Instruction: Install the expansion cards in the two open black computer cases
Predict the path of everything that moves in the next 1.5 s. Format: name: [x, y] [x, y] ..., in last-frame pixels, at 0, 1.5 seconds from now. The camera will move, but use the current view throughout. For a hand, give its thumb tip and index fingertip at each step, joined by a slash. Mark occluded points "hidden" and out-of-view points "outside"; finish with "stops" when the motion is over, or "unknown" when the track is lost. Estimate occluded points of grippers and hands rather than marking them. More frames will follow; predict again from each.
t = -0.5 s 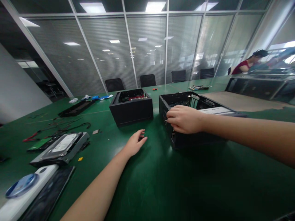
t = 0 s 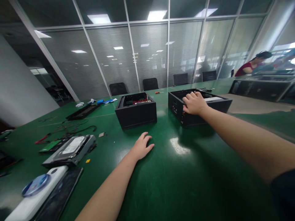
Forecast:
left hand: [153, 145]/[152, 139] [139, 111]/[130, 115]
right hand: [183, 106]/[185, 101] [176, 130]/[175, 130]

